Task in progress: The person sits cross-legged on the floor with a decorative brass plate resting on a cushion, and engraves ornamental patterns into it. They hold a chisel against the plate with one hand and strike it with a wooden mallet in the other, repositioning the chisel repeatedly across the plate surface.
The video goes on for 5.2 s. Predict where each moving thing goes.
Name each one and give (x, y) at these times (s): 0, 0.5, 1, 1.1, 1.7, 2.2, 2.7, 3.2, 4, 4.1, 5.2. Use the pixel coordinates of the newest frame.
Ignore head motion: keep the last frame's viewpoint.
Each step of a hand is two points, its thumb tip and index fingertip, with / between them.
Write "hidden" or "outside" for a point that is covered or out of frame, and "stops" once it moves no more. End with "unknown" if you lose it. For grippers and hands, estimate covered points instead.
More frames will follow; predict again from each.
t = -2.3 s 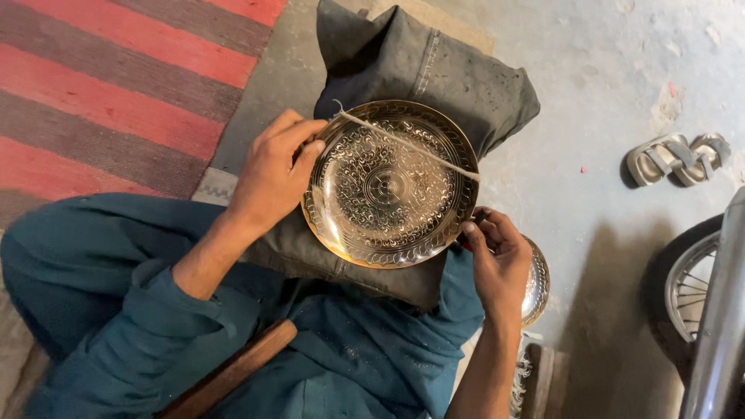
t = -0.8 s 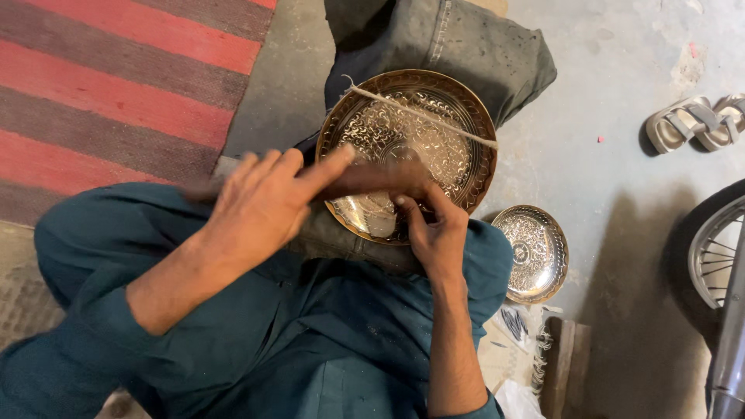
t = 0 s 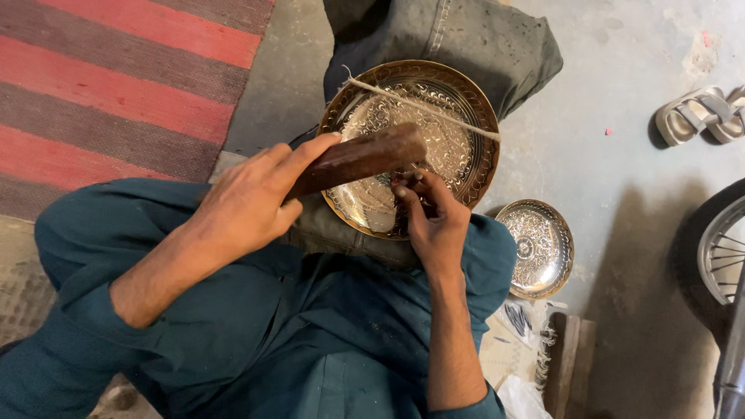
wooden mallet stick: (317, 171) (314, 172) (304, 169) (311, 171) (316, 168) (300, 163) (324, 166) (334, 150) (332, 149) (344, 147) (335, 144)
small chisel with red grip: (406, 182) (406, 186) (406, 186) (407, 184) (410, 181) (408, 186) (417, 200) stops
left hand: (297, 203)/(333, 132) (300, 172)/(344, 133) (295, 180)/(333, 131) (290, 178)/(334, 134) (295, 178)/(334, 133) (298, 176)/(335, 127) (299, 195)/(327, 133) (311, 168)/(363, 116) (315, 163)/(367, 117) (321, 170)/(371, 113) (326, 156)/(369, 117)
right hand: (404, 190)/(412, 169) (404, 189)/(411, 174) (405, 190)/(410, 172) (406, 190)/(412, 169) (406, 188)/(410, 169) (403, 190)/(406, 173) (413, 197)/(421, 186) (413, 200)/(423, 186) (414, 197)/(429, 185) stops

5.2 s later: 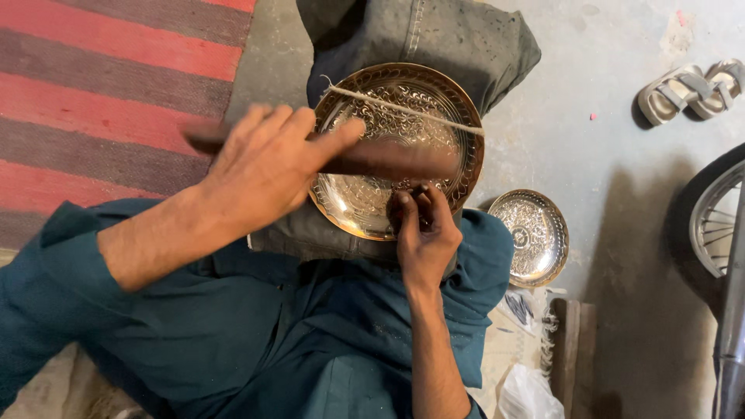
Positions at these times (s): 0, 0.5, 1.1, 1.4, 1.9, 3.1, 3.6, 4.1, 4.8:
wooden mallet stick: (320, 151) (313, 151) (310, 149) (307, 186) (293, 189) (283, 186) (291, 177) (286, 181) (301, 160)
small chisel with red grip: (410, 196) (409, 196) (422, 198) (396, 185) (392, 182) (392, 188) (392, 185) (392, 187) (392, 177)
left hand: (315, 163)/(354, 121) (311, 155)/(353, 121) (295, 167)/(330, 117) (284, 218)/(302, 153) (276, 222)/(286, 162) (278, 189)/(308, 141) (283, 191)/(307, 135) (275, 185)/(308, 136) (289, 192)/(301, 123)
right hand: (408, 195)/(420, 185) (407, 194)/(419, 183) (422, 195)/(426, 181) (398, 195)/(403, 174) (390, 193)/(395, 171) (386, 194)/(391, 169) (388, 193)/(394, 169) (388, 194)/(390, 172) (387, 189)/(393, 167)

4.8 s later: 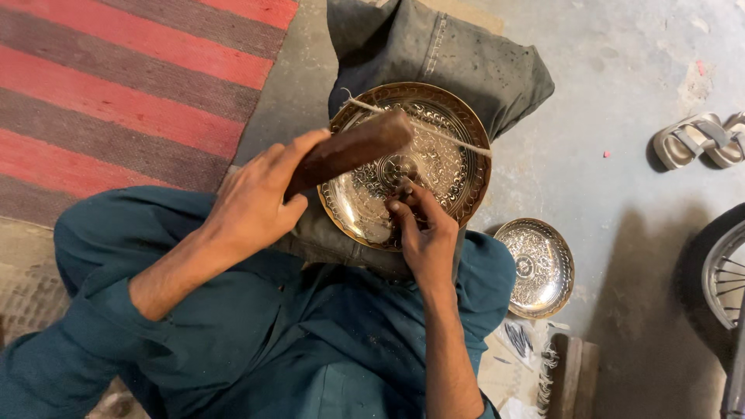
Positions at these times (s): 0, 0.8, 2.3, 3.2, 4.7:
wooden mallet stick: (317, 164) (264, 288) (269, 330) (296, 214) (327, 156)
small chisel with red grip: (402, 192) (492, 224) (475, 242) (420, 219) (418, 217)
left hand: (301, 196)/(320, 132) (248, 319)/(270, 263) (281, 194)/(281, 184) (276, 259)/(288, 203) (330, 166)/(387, 138)
right hand: (396, 203)/(403, 183) (501, 221)/(508, 210) (481, 244)/(490, 228) (416, 215)/(421, 205) (413, 212)/(422, 204)

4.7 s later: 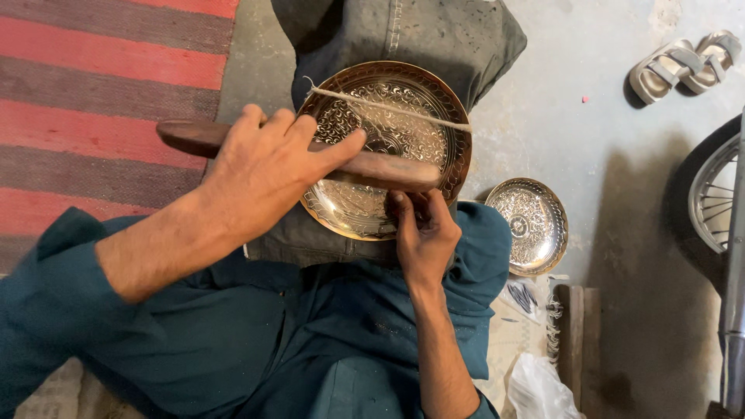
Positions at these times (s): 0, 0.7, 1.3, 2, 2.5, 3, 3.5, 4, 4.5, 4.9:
wooden mallet stick: (300, 155) (328, 149) (329, 149) (301, 169) (277, 237) (274, 200) (285, 197) (273, 196) (286, 191) (283, 191)
small chisel with red grip: (406, 198) (408, 194) (407, 192) (422, 191) (388, 182) (386, 176) stops
left hand: (306, 163)/(360, 125) (309, 168)/(347, 121) (307, 167)/(349, 117) (279, 200)/(295, 137) (278, 269)/(268, 212) (271, 220)/(281, 153) (281, 208)/(300, 146) (274, 195)/(299, 145) (279, 202)/(296, 144) (278, 199)/(294, 140)
right hand: (400, 194)/(408, 184) (401, 192)/(411, 181) (401, 193)/(410, 181) (423, 190)/(426, 176) (384, 191)/(382, 172) (381, 188)/(385, 163) stops

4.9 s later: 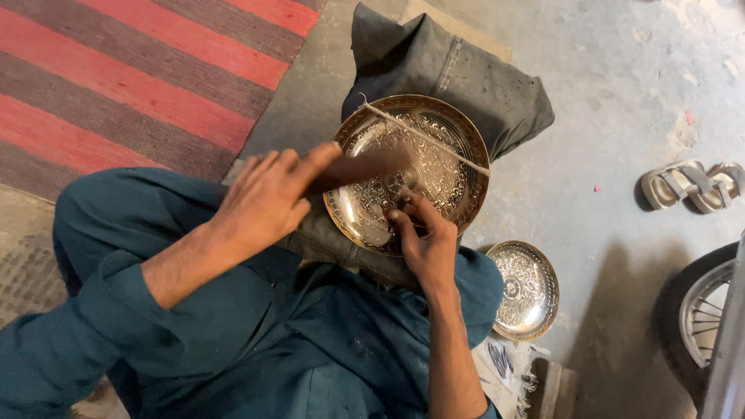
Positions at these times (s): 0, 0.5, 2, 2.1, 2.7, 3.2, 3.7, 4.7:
wooden mallet stick: (317, 180) (307, 178) (241, 347) (241, 347) (241, 347) (252, 340) (255, 287) (339, 153)
small chisel with red grip: (403, 203) (402, 205) (492, 232) (488, 228) (458, 262) (436, 240) (420, 226) (422, 221)
left hand: (302, 194)/(333, 145) (297, 183)/(334, 144) (259, 308)/(267, 280) (285, 255)/(285, 236) (348, 129)/(355, 114) (265, 327)/(259, 309) (243, 319)/(267, 275) (334, 174)/(388, 144)
right hand: (395, 214)/(403, 190) (397, 212)/(403, 192) (500, 226)/(501, 216) (494, 221)/(497, 208) (456, 253)/(455, 242) (431, 248)/(446, 225) (418, 224)/(425, 213) (411, 223)/(423, 210)

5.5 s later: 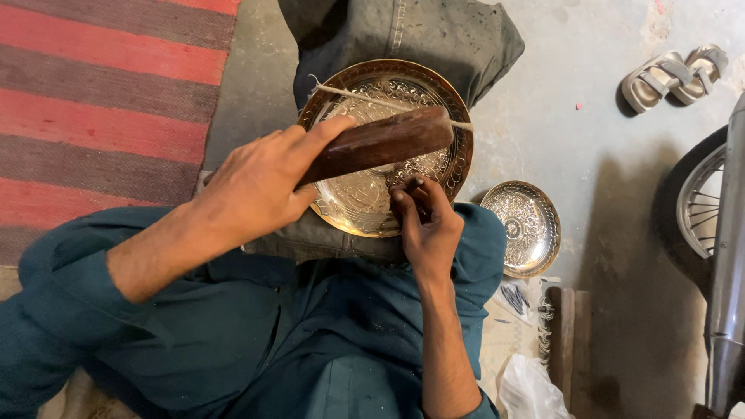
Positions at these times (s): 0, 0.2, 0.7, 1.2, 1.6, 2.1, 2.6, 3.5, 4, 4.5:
wooden mallet stick: (331, 156) (322, 160) (297, 155) (325, 152) (328, 150) (283, 159) (287, 211) (311, 182) (300, 190) (297, 192)
small chisel with red grip: (410, 190) (410, 189) (409, 188) (409, 185) (409, 185) (407, 184) (395, 175) (391, 177) (393, 175) (393, 181)
left hand: (304, 183)/(346, 121) (302, 169)/(350, 120) (296, 159)/(344, 121) (292, 165)/(341, 122) (292, 163)/(342, 120) (288, 162)/(332, 122) (277, 244)/(279, 185) (292, 197)/(309, 136) (283, 211)/(300, 143) (285, 191)/(316, 140)
right hand: (401, 193)/(408, 179) (402, 192)/(412, 178) (402, 192)/(411, 172) (403, 191)/(411, 175) (402, 191)/(410, 173) (402, 193)/(410, 175) (390, 188)/(390, 166) (385, 188)/(385, 166) (389, 185)/(392, 163) (389, 185)/(390, 173)

